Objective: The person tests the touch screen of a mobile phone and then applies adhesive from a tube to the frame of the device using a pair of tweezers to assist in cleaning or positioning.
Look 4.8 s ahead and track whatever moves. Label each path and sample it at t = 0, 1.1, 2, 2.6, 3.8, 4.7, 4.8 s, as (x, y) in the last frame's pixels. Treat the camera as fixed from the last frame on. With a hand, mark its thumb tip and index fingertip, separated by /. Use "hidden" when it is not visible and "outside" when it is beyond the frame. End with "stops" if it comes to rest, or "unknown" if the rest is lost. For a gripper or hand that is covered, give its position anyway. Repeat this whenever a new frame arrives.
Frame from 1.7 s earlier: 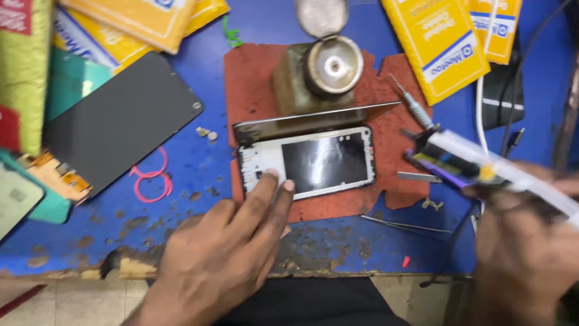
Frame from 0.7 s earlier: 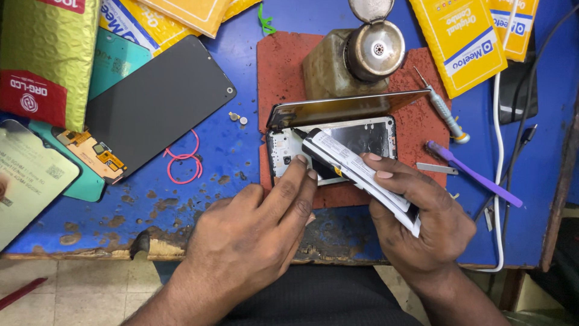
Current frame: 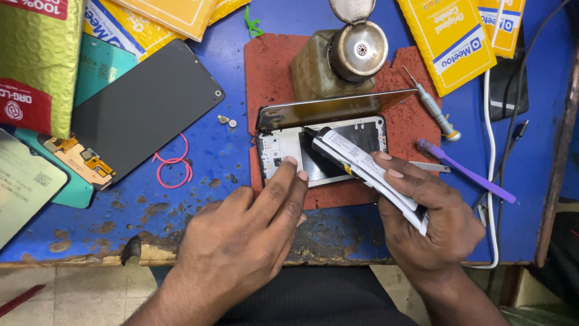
black and white adhesive tube: (367, 174) (411, 169) (440, 166) (450, 169) (521, 189) (416, 168) (381, 165)
mobile phone body: (322, 151) (325, 148) (325, 149) (326, 149) (338, 178) (314, 164) (310, 162)
replacement screen with printed film: (333, 109) (333, 109) (333, 109) (333, 109) (333, 109) (321, 144) (318, 146)
left hand: (290, 217)/(299, 175) (294, 213)/(304, 170) (295, 212)/(305, 171) (296, 213)/(306, 170) (254, 166)/(251, 152) (275, 212)/(280, 171) (276, 216)/(277, 174)
right hand: (378, 182)/(402, 175) (422, 166)/(447, 169) (451, 168)/(478, 175) (466, 171)/(487, 182) (526, 201)/(537, 201) (432, 171)/(458, 174) (399, 166)/(424, 163)

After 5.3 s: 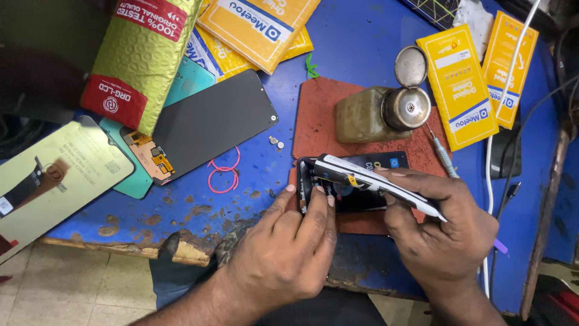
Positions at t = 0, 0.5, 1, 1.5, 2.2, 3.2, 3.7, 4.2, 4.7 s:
black and white adhesive tube: (375, 182) (381, 182) (395, 182) (518, 159) (475, 162) stops
mobile phone body: (351, 189) (351, 188) (354, 186) (361, 185) (356, 186) (353, 186) (354, 185) (367, 193) (407, 216)
replacement screen with printed film: (352, 186) (351, 186) (353, 185) (354, 183) (348, 183) (346, 184) (346, 183) (355, 186) (381, 208)
left hand: (322, 232)/(326, 198) (322, 231)/(324, 199) (324, 226)/(326, 197) (325, 229)/(333, 197) (324, 227)/(331, 197) (322, 226)/(326, 192) (320, 225)/(328, 191) (358, 196)/(340, 178) (385, 234)/(365, 219)
right hand: (392, 188)/(409, 182) (399, 182)/(413, 178) (409, 184)/(427, 183) (550, 174)/(559, 156) (381, 218)/(373, 185) (375, 219)/(367, 189) (376, 216)/(368, 189) (379, 217)/(379, 197) (476, 257)/(535, 221)

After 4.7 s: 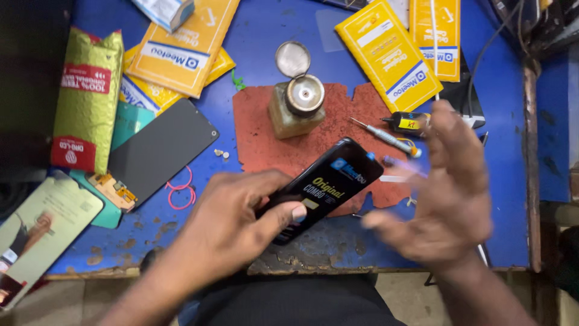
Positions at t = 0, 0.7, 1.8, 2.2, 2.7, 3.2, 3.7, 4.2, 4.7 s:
mobile phone body: (321, 190) (323, 207) (311, 212) (296, 198) (284, 206) (278, 198) (270, 195) (293, 227) (307, 225)
replacement screen with printed film: (323, 192) (323, 207) (311, 214) (296, 198) (284, 208) (278, 200) (270, 198) (295, 233) (306, 228)
left hand: (301, 211)/(288, 203) (313, 207)/(304, 191) (309, 191)/(304, 178) (279, 167)/(278, 153) (280, 200)/(276, 174) (249, 187)/(238, 161) (232, 185)/(218, 159) (263, 253)/(254, 227) (309, 244)/(295, 233)
right hand: (354, 205)/(377, 158) (346, 195)/(345, 176) (333, 192)/(332, 172) (314, 206)/(308, 182) (311, 222)/(311, 204) (324, 222)/(320, 205) (323, 220)/(324, 197) (335, 223)/(336, 199) (322, 234)/(320, 210)

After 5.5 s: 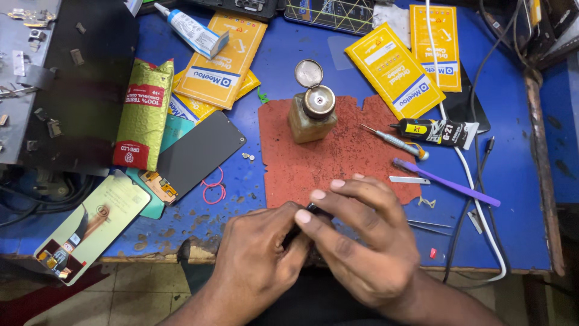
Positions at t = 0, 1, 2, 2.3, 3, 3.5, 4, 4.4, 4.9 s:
mobile phone body: (303, 222) (285, 223) (291, 206) (289, 208) (298, 212) (299, 217) (298, 219) (298, 221) (311, 229)
replacement screen with printed film: hidden (284, 224) (293, 207) (290, 210) (300, 214) (301, 219) (300, 222) (300, 223) (313, 231)
left hand: (309, 232)/(301, 227) (294, 224)/(285, 205) (296, 210)/(288, 196) (295, 216)/(286, 201) (304, 226)/(299, 210) (307, 229)/(299, 217) (307, 231)/(301, 217) (307, 231)/(301, 221) (317, 242)/(301, 233)
right hand: (321, 225)/(313, 207) (378, 54)/(374, 37) (312, 50)/(316, 40) (354, 39)/(362, 39) (312, 200)/(315, 188) (318, 208)/(316, 192) (313, 206)/(316, 195) (311, 207)/(316, 198) (333, 208)/(332, 197)

